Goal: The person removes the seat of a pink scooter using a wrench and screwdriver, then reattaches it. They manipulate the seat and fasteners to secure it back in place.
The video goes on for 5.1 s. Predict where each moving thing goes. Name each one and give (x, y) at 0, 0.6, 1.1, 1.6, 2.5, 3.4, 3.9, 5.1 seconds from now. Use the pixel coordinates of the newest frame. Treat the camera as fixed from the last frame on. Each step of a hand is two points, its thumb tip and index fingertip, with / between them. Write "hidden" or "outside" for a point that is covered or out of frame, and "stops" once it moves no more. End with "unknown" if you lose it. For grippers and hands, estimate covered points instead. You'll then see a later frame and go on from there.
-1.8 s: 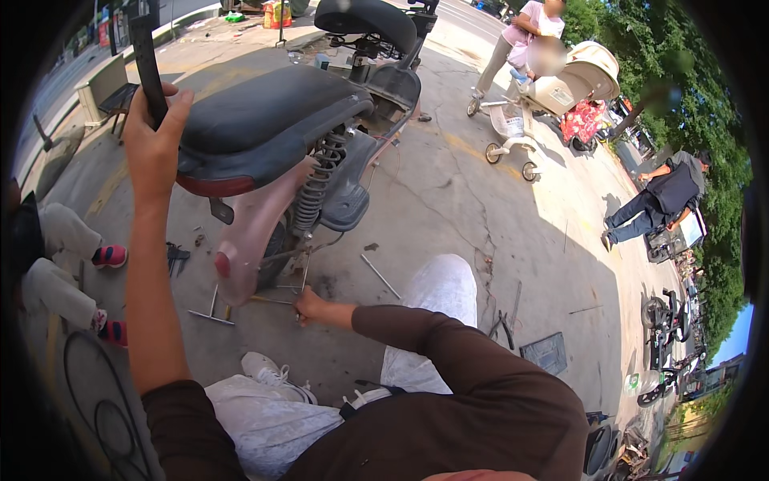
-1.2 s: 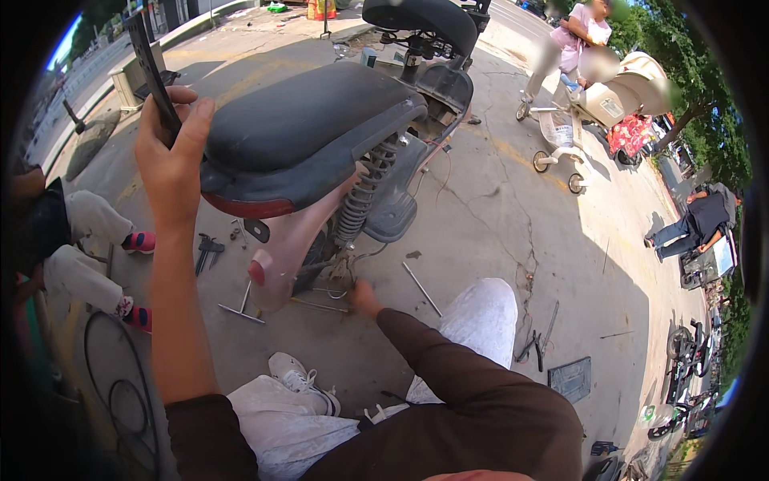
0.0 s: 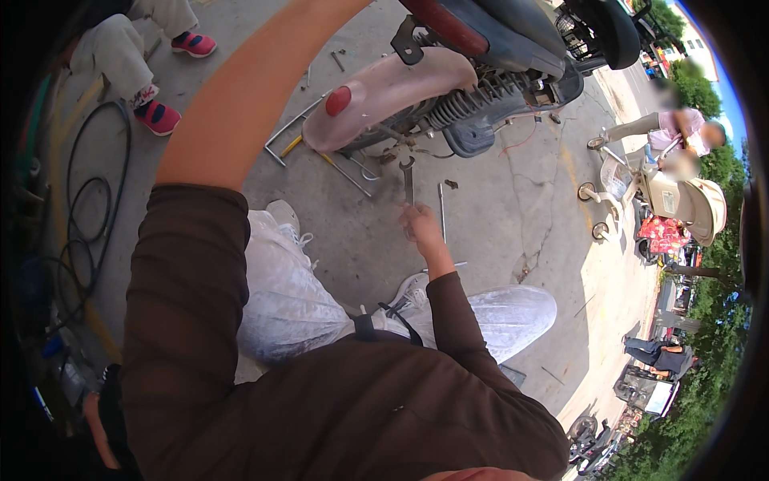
silver combination wrench: (408, 192) (436, 155) (390, 175) (404, 167) (414, 200) (438, 167) (419, 152) (422, 161)
right hand: (407, 204)/(399, 210) (451, 149)/(424, 155) (372, 181)/(371, 186) (397, 178)/(399, 172) (408, 218)/(406, 221) (445, 168)/(423, 173) (416, 146)/(410, 150) (442, 155)/(447, 151)

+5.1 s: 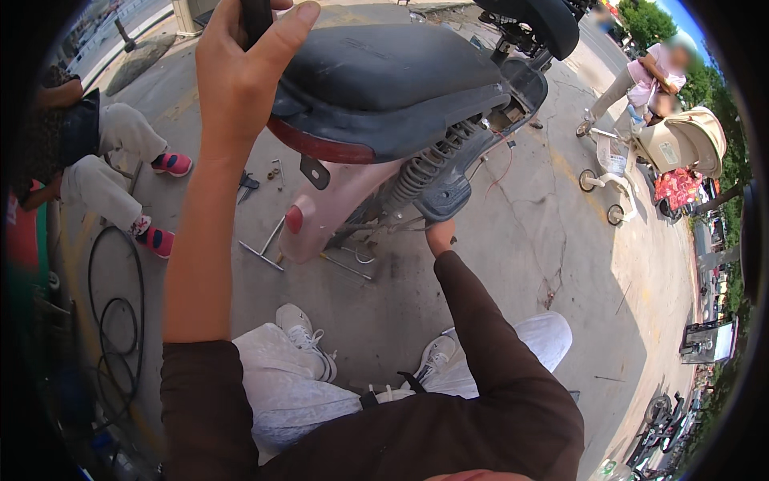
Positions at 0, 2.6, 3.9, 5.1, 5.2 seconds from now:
silver combination wrench: (411, 225) (406, 239) (405, 228) (406, 263) (407, 262)
right hand: (428, 212)/(432, 206) (417, 233)/(400, 246) (423, 222)/(425, 217) (417, 276)/(405, 272) (421, 271)/(407, 268)

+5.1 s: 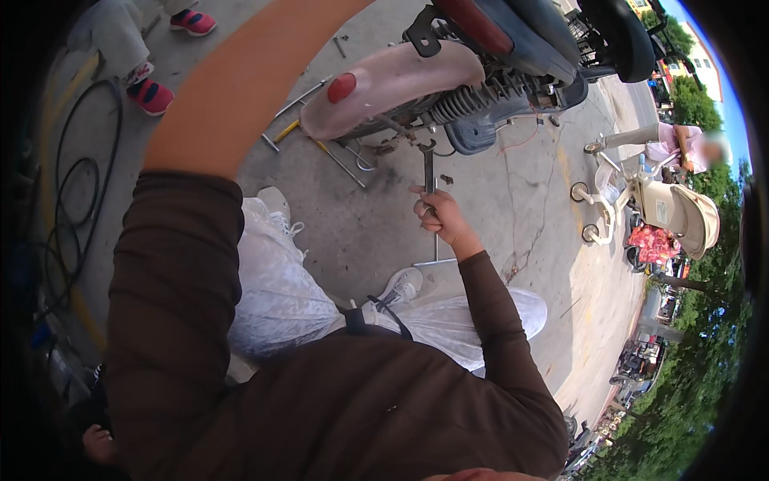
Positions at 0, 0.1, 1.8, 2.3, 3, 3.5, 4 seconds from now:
silver combination wrench: (429, 177) (433, 175) (427, 145) (376, 229) (354, 227) stops
right hand: (425, 197)/(412, 190) (432, 193)/(416, 186) (453, 146)/(455, 147) (366, 246)/(373, 258) (412, 157)/(419, 148) (408, 136)/(401, 144) (400, 147)/(413, 141)

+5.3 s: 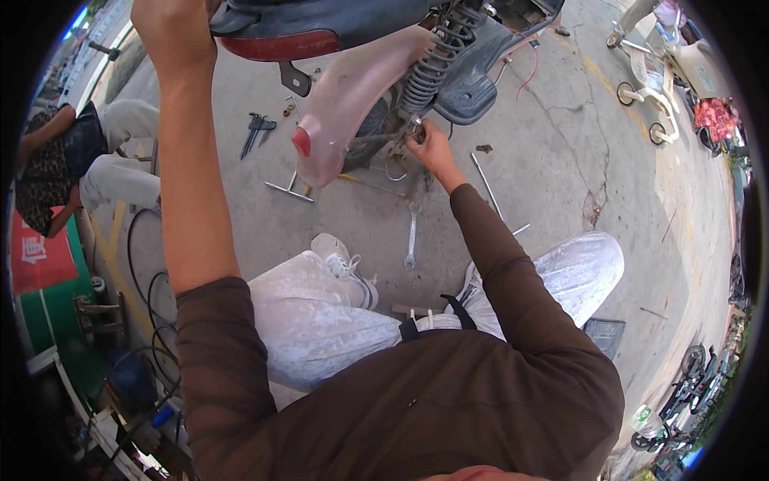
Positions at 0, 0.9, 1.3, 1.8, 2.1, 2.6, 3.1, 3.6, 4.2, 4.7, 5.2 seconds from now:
left hand: outside outside outside outside outside outside (219, 6)/outside outside (280, 42)/(304, 18) (264, 83)/(283, 62) (274, 82)/(291, 68)
right hand: (409, 138)/(420, 132) (420, 146)/(425, 134) (431, 151)/(438, 132) (403, 238)/(409, 232) (402, 236)/(405, 229) (390, 224)/(392, 217) (380, 91)/(335, 93) (403, 27)/(354, 25) (401, 31)/(384, 36) (413, 21)/(427, 48) (423, 27)/(427, 43)

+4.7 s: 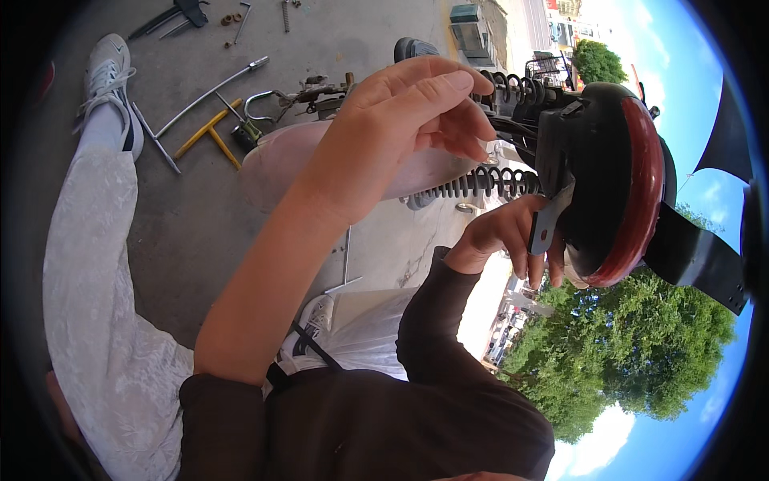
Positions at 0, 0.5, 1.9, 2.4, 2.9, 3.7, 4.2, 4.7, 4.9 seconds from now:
left hand: (457, 80)/(489, 96) (452, 90)/(479, 108) (617, 240)/(646, 236) (605, 207)/(644, 184) (599, 202)/(639, 197) (604, 186)/(639, 182) (611, 193)/(631, 198) (605, 199)/(626, 202) (607, 193)/(629, 204)
right hand: (570, 243)/(558, 269) (568, 254)/(563, 269) (543, 204)/(555, 228) (532, 193)/(543, 213) (538, 196)/(549, 225) (526, 190)/(524, 217) (528, 187)/(552, 215) (532, 178)/(563, 210) (522, 174)/(551, 192)

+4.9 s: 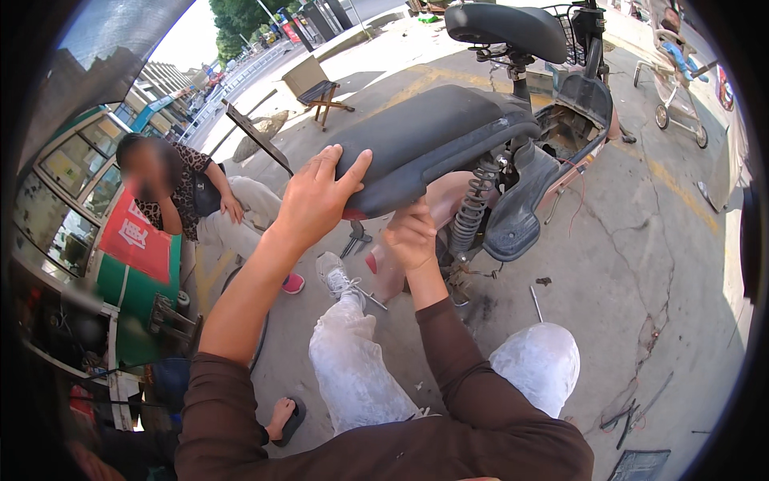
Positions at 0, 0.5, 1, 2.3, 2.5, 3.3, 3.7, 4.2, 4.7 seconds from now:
left hand: (351, 183)/(366, 152) (356, 184)/(367, 153) (346, 175)/(353, 149) (365, 187)/(373, 153) (369, 184)/(372, 152) (367, 298)/(362, 277) (332, 332)/(325, 308) (310, 255)/(321, 252) (337, 268)/(346, 267)
right hand: (421, 192)/(413, 186) (419, 195)/(420, 190) (399, 203)/(383, 197) (413, 219)/(387, 197) (419, 203)/(400, 187) (408, 185)/(393, 178) (424, 205)/(419, 173) (397, 173)/(376, 167) (411, 168)/(397, 159)

